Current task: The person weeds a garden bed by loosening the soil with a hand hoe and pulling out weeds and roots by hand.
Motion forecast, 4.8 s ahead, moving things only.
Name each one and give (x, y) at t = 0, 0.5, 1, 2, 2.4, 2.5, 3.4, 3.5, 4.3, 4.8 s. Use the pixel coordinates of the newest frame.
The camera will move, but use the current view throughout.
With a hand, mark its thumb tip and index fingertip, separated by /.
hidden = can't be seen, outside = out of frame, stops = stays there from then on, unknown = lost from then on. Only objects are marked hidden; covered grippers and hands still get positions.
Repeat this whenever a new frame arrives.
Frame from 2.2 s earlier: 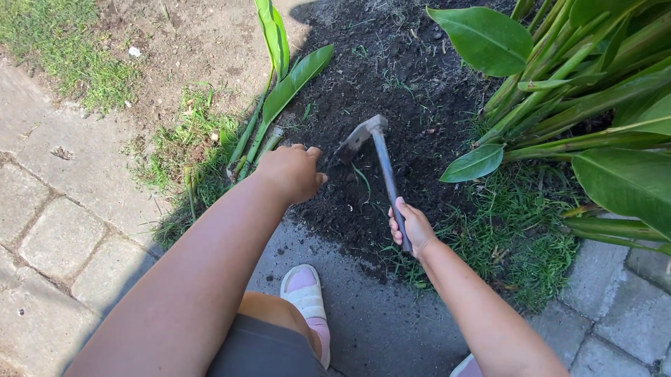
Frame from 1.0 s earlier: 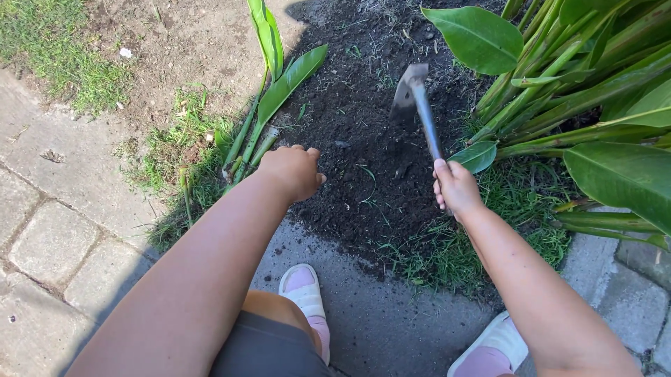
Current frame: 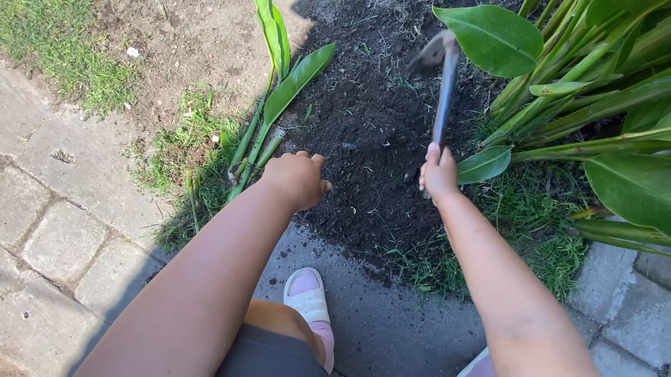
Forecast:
metal hand hoe: (446, 96) (416, 152) (409, 168) (398, 158) (411, 146) (418, 159) (418, 168) (423, 162) (418, 174) (432, 208)
left hand: (327, 189)/(317, 165) (328, 190)/(317, 166) (336, 197)/(327, 175) (333, 207)/(327, 189) (344, 208)/(348, 200) (353, 201)/(358, 194) (362, 176)/(363, 176) (350, 165)/(350, 161) (372, 196)/(371, 187) (366, 187)/(367, 185)
right hand: (433, 145)/(429, 158) (428, 194)/(429, 208) (414, 199)/(418, 209) (407, 189)/(409, 201) (410, 176)/(413, 187) (417, 189)/(419, 202) (427, 208)/(432, 218) (433, 209)/(436, 219) (423, 207)/(421, 220) (444, 247)/(443, 264)

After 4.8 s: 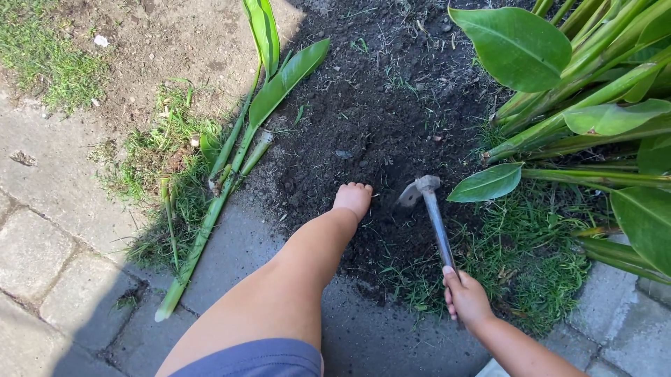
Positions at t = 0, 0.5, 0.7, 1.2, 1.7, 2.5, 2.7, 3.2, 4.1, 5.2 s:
metal hand hoe: (436, 225) (439, 193) (467, 167) (447, 214) (482, 182) (464, 160) (489, 144) (458, 142) (442, 136) (533, 3)
left hand: (365, 196)/(366, 193) (368, 229)/(369, 224) (367, 230)/(369, 220) (364, 224)/(365, 221) (296, 184)/(293, 182) (277, 185)/(272, 175) (325, 212)/(317, 195) (338, 243)/(338, 222) stops
right hand: (447, 269)/(445, 286) (443, 233)/(438, 249) (469, 215)/(456, 228) (463, 258)/(464, 274) (469, 225)/(471, 236) (465, 203)/(462, 219) (497, 190)/(490, 208) (456, 179)/(458, 196) (449, 174)/(447, 190) (521, 101)/(503, 118)

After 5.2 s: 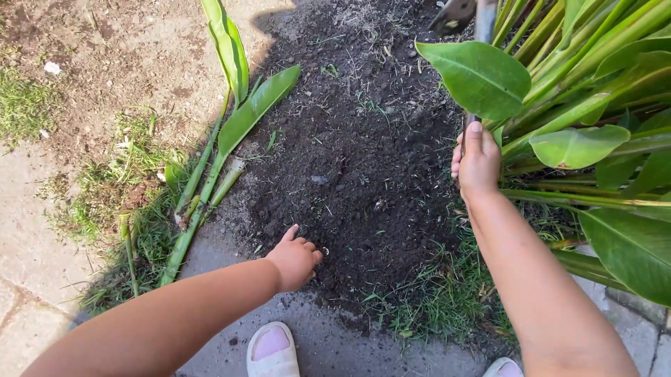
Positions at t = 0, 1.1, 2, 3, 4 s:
metal hand hoe: (481, 47) (451, 152) (420, 145) (436, 154) (439, 159)
left hand: (310, 275)/(318, 256) (314, 279)/(322, 262) (314, 277)/(320, 262) (318, 286)/(326, 264) (323, 273)/(329, 258)
right hand: (477, 132)/(464, 148) (455, 178)/(451, 193) (437, 180)/(446, 191) (450, 179)/(449, 195) (441, 189)/(445, 199)

